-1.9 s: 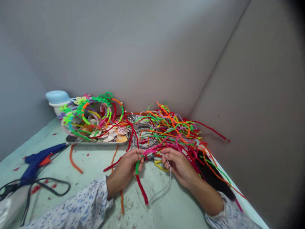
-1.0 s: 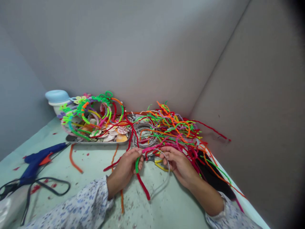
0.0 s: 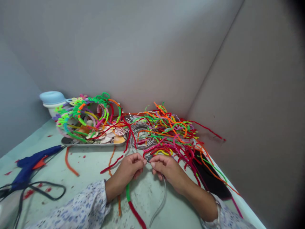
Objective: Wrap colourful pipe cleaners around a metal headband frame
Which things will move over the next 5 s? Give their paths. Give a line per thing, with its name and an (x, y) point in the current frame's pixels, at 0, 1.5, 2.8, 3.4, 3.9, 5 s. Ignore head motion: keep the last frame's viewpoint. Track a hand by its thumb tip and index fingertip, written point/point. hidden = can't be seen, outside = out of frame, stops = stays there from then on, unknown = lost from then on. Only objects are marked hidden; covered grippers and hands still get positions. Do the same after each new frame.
green pipe cleaner: hidden (158, 134) (161, 147) (165, 138) (163, 139) (160, 138)
left hand: (147, 161)/(146, 165) (138, 151)/(142, 158) (147, 160)/(147, 166) (139, 152)/(139, 158) (138, 151)/(138, 156) (151, 166)/(152, 167)
right hand: (151, 163)/(150, 163) (168, 130)/(169, 134) (170, 135)/(168, 137) (190, 127)/(193, 129) (186, 127)/(186, 123) (153, 159)/(156, 167)

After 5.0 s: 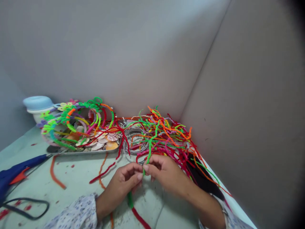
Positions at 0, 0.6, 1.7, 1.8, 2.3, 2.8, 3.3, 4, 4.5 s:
green pipe cleaner: (151, 144) (177, 117) (163, 120) (163, 120) (163, 120) (163, 120) (163, 120) hidden hidden
left hand: (144, 174)/(145, 174) (128, 156)/(130, 159) (129, 156)/(131, 160) stops
right hand: (145, 166)/(148, 174) (176, 141)/(178, 142) (177, 135)/(176, 137) (178, 135)/(176, 137) (175, 139)/(174, 142) (170, 147)/(168, 146) (174, 142)/(174, 146) (185, 131)/(183, 132) (181, 138)/(179, 136)

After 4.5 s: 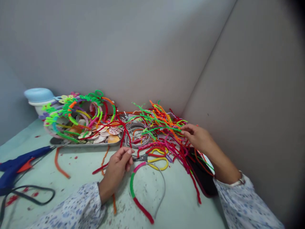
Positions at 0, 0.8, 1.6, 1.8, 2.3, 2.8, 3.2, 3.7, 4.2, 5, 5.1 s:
pink pipe cleaner: hidden hidden hidden hidden hidden (163, 135) (171, 130) (187, 122) (165, 131) (164, 140) (158, 143)
left hand: (133, 150)/(134, 154) (133, 150)/(134, 154) (134, 151)/(134, 156) (134, 151)/(135, 154) (134, 151)/(134, 154) (134, 152)/(135, 154) (135, 152)/(136, 154) (135, 152)/(136, 153) (139, 157)/(141, 157) (142, 159)/(142, 168) (140, 158)/(140, 168)
right hand: (183, 132)/(181, 130) (173, 148)/(173, 150) (185, 127)/(182, 127) (176, 133)/(174, 131) (163, 144)/(159, 144) (173, 136)/(169, 135) (182, 129)/(178, 128) (207, 122)/(199, 113) (165, 137)/(164, 126) (157, 142)/(154, 140) (154, 145)/(151, 144)

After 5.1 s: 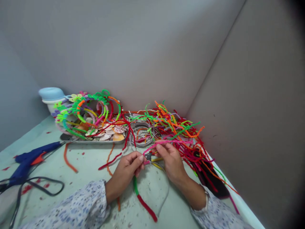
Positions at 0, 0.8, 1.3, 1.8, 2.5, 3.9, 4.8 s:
pink pipe cleaner: (163, 142) (169, 146) (171, 145) (168, 144) (161, 146) stops
left hand: (145, 156)/(144, 166) (145, 160)/(141, 170) (146, 156)/(145, 159) (144, 158)/(143, 166) (143, 156)/(141, 165) (142, 163)/(140, 170) (140, 165)/(138, 171)
right hand: (158, 144)/(156, 143) (157, 148)/(158, 156) (157, 148)/(158, 154) (159, 148)/(159, 150) (163, 142)/(163, 149) (163, 141)/(165, 148) (176, 131)/(177, 138)

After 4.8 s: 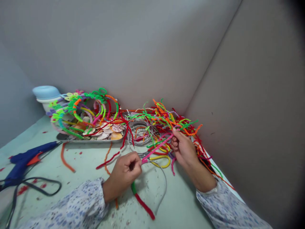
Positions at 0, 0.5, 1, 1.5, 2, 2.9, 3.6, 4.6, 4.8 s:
pink pipe cleaner: (159, 146) (157, 142) (157, 144) (159, 145) (160, 144) (162, 139) (160, 138) (162, 138) (160, 132)
left hand: (138, 164)/(136, 170) (136, 159)/(134, 165) (135, 158)/(132, 164) (133, 155)/(131, 161) (135, 154)/(132, 163) (140, 155)/(137, 165) (146, 159)/(149, 164) (147, 160)/(148, 165) (150, 160)/(146, 166)
right hand: (173, 129)/(175, 136) (176, 127)/(174, 127) (177, 126)/(181, 134) (183, 132)/(193, 139) (183, 130)/(193, 138) (153, 146)/(150, 149) (151, 147)/(152, 153) (155, 146)/(158, 155) (150, 151)/(149, 152)

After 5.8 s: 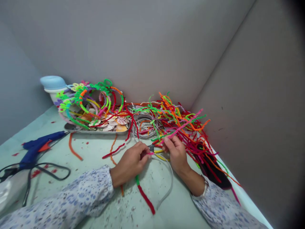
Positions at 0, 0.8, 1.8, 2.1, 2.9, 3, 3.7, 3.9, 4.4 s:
pink pipe cleaner: (179, 130) (166, 132) (165, 129) (164, 130) (163, 131) (163, 131) (163, 132) (163, 132) (164, 139)
right hand: (165, 138)/(165, 144) (156, 145)/(157, 150) (153, 147)/(156, 153) (153, 147)/(155, 153) (152, 154)/(150, 151) stops

